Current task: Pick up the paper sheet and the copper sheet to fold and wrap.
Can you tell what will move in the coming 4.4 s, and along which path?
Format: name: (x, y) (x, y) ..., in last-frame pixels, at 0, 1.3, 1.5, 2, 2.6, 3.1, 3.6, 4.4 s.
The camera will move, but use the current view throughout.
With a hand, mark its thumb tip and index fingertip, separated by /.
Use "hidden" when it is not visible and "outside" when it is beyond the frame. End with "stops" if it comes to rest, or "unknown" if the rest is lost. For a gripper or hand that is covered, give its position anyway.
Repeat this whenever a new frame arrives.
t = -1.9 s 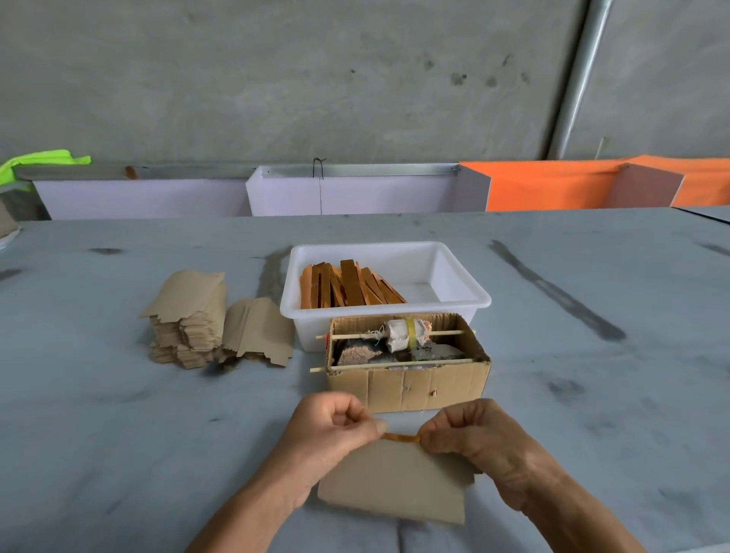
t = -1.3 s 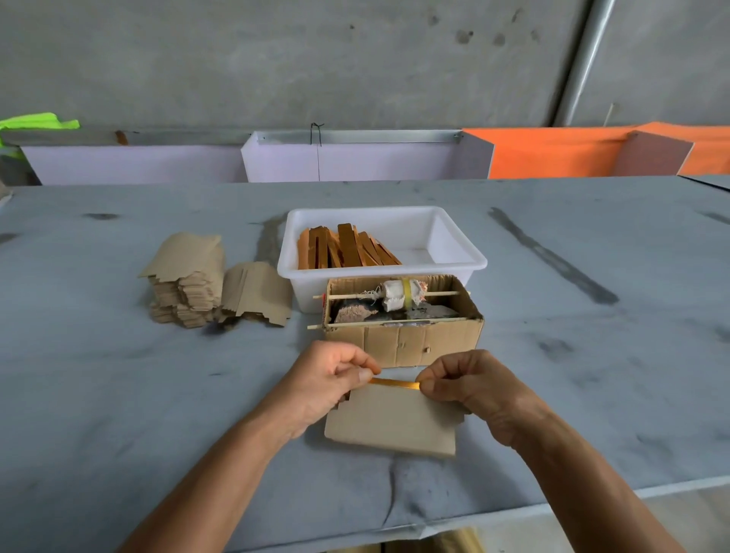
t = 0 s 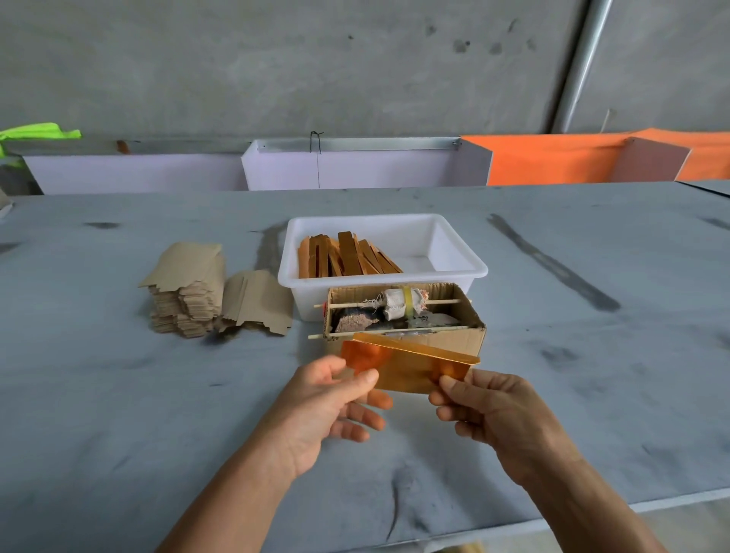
copper foil paper box blank: (407, 365) (386, 362) (387, 362) (397, 366) (383, 368) (387, 359) (407, 395) (390, 396)
left hand: (377, 373)/(378, 367) (372, 375)/(367, 377) (373, 375)/(370, 375) (384, 376)/(356, 342) (366, 372)/(350, 362) (355, 372)/(353, 372) (385, 410)/(392, 405) (390, 409)/(392, 395)
right hand: (437, 380)/(437, 394) (423, 377)/(430, 379) (424, 377)/(441, 371) (395, 379)/(413, 366) (433, 373)/(418, 379) (452, 354)/(425, 359) (418, 389)/(405, 390) (388, 406)/(390, 407)

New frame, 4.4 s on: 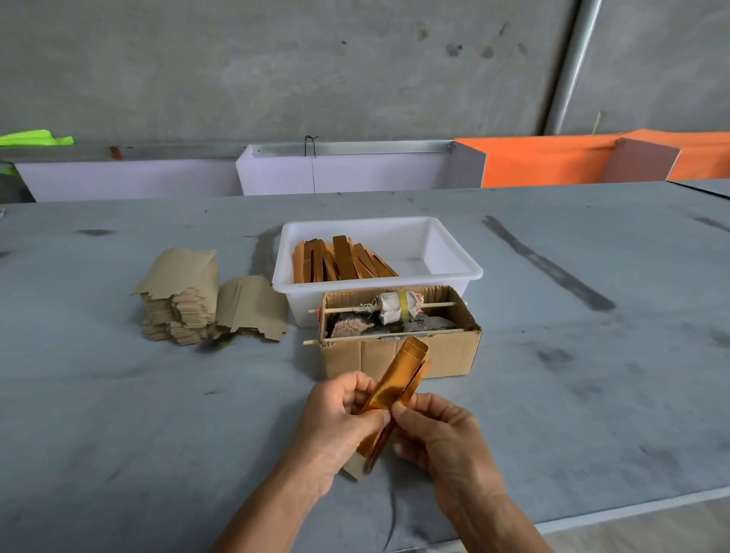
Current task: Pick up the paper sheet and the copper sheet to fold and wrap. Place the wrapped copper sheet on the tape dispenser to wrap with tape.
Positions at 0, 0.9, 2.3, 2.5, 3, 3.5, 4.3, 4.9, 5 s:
copper foil paper box blank: (387, 401) (393, 386) (379, 378) (379, 378) (374, 377) (377, 376) (382, 376) (366, 377) (366, 382)
left hand: (387, 415)/(389, 401) (365, 400)/(355, 381) (381, 391)/(376, 387) (381, 388)/(377, 386) (386, 388)/(380, 389) (386, 388)/(379, 383) (384, 385)/(382, 388) (371, 392)/(369, 390) (370, 397)/(367, 393)
right hand: (386, 411)/(387, 412) (415, 403)/(417, 404) (410, 321)/(419, 317) (405, 323)/(419, 312) (400, 321)/(417, 305) (414, 326)/(417, 311) (416, 340)/(430, 323) (412, 360)/(425, 344) (415, 362)/(427, 349)

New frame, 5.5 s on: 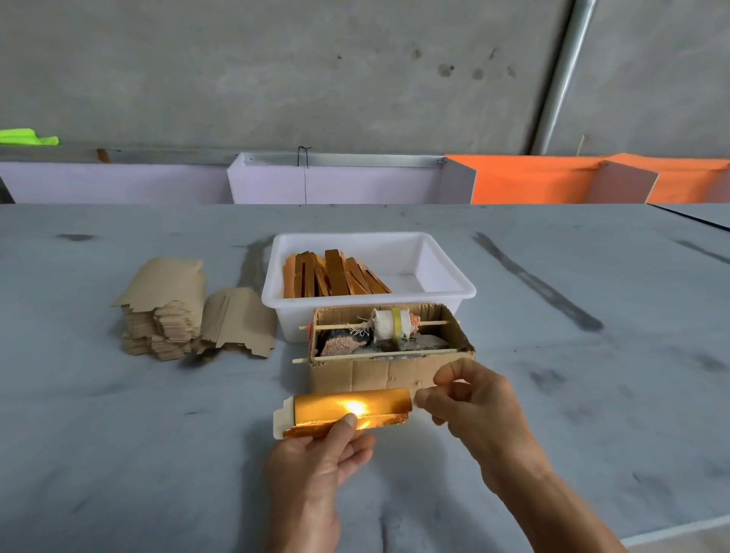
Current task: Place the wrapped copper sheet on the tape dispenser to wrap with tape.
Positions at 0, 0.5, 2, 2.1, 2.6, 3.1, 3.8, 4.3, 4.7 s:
copper foil paper box blank: (346, 412) (351, 415) (345, 432) (345, 427) (347, 436) (344, 417) (360, 422) (378, 427) (378, 430)
left hand: (352, 418)/(351, 415) (359, 419)/(366, 420) (357, 440)/(369, 435) (358, 436)/(368, 429) (366, 436)/(352, 429) (353, 410)/(334, 406) (368, 414)/(351, 407) (387, 429)/(365, 414) (390, 430)/(371, 413)
right hand: (414, 395)/(432, 389) (373, 432)/(378, 422) (361, 466)/(361, 444) (362, 459)/(363, 439) (364, 466)/(374, 426) (358, 440)/(400, 417) (365, 451)/(385, 419) (379, 446)/(399, 432) (382, 450)/(384, 443)

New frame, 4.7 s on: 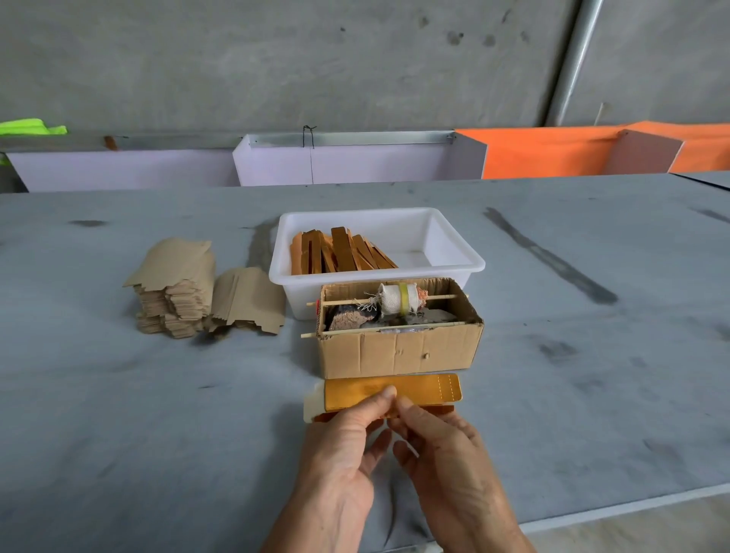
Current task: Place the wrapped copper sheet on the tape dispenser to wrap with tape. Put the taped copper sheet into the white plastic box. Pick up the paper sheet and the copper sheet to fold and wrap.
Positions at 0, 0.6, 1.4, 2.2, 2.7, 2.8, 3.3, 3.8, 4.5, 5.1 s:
copper foil paper box blank: (384, 395) (401, 389) (400, 309) (346, 241) (334, 248) stops
copper foil paper box blank: (249, 298) (249, 298) (249, 298) (249, 298) (249, 298) (249, 298) (264, 294) (258, 291) (357, 335) (394, 391)
left hand: (397, 396)/(378, 381) (393, 403)/(387, 405) (358, 335)/(366, 338) (325, 262)/(323, 261) (252, 262)/(258, 249) (232, 258)/(241, 246) (197, 271)/(208, 258) (179, 270)/(189, 254) (306, 297)/(301, 283) (354, 406)/(354, 419)
right hand: (389, 413)/(390, 407) (396, 388)/(410, 382) (395, 327)/(398, 326) (358, 241)/(354, 234) (288, 242)/(281, 245) (251, 257)/(248, 259) (244, 321)/(244, 315) (249, 304)/(244, 304) (378, 298)/(372, 287) (435, 411)/(436, 412)

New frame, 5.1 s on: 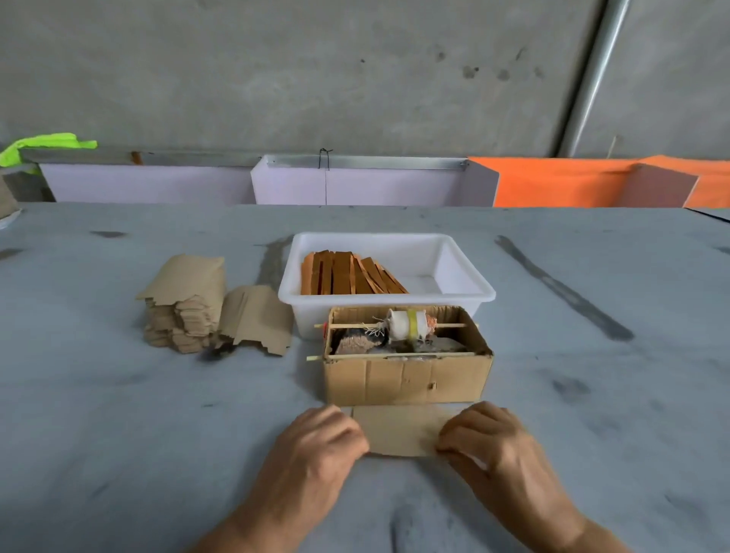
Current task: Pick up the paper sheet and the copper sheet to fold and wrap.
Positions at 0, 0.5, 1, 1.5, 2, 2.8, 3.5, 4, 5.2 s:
copper foil paper box blank: (399, 430) (407, 445) (406, 447) (410, 447) (406, 442) (407, 464) (399, 469) (393, 468) (406, 477)
left hand: (358, 447)/(357, 462) (373, 464)/(370, 466) (372, 458)/(366, 475) (357, 467)/(387, 466) (392, 497)/(384, 504) (380, 440)/(385, 440) (390, 465)/(381, 428) (381, 433)/(386, 428) (340, 519)/(355, 508)
right hand: (442, 458)/(443, 458) (439, 462)/(442, 468) (451, 451)/(451, 455) (454, 459)/(442, 462) (420, 485)/(411, 496) (428, 449)/(435, 424) (428, 460)/(429, 421) (428, 430)/(421, 428) (461, 488)/(444, 488)

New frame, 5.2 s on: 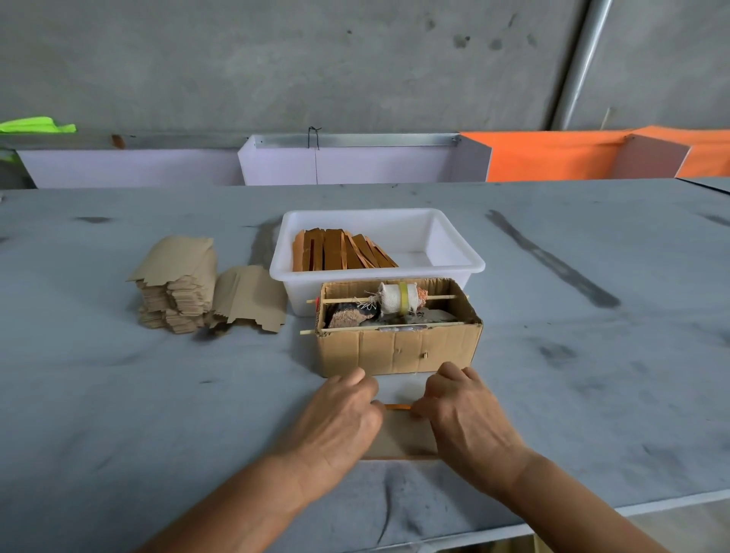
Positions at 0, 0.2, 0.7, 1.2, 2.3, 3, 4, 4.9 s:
copper foil paper box blank: (398, 432) (398, 435) (393, 433) (384, 423) (411, 386) (412, 373) (403, 354) (403, 361)
left hand: (336, 471)/(349, 459) (378, 401)/(399, 383) (330, 452)/(350, 444) (352, 439)/(356, 440) (367, 390)/(360, 385) (375, 371)/(369, 384) (372, 363)/(373, 364) (409, 379)/(377, 348)
right hand: (450, 438)/(433, 439) (436, 445)/(410, 432) (457, 439)/(429, 431) (430, 412)/(409, 399) (443, 406)/(444, 393) (453, 370)/(451, 386) (434, 382)/(449, 382) (410, 386)/(416, 372)

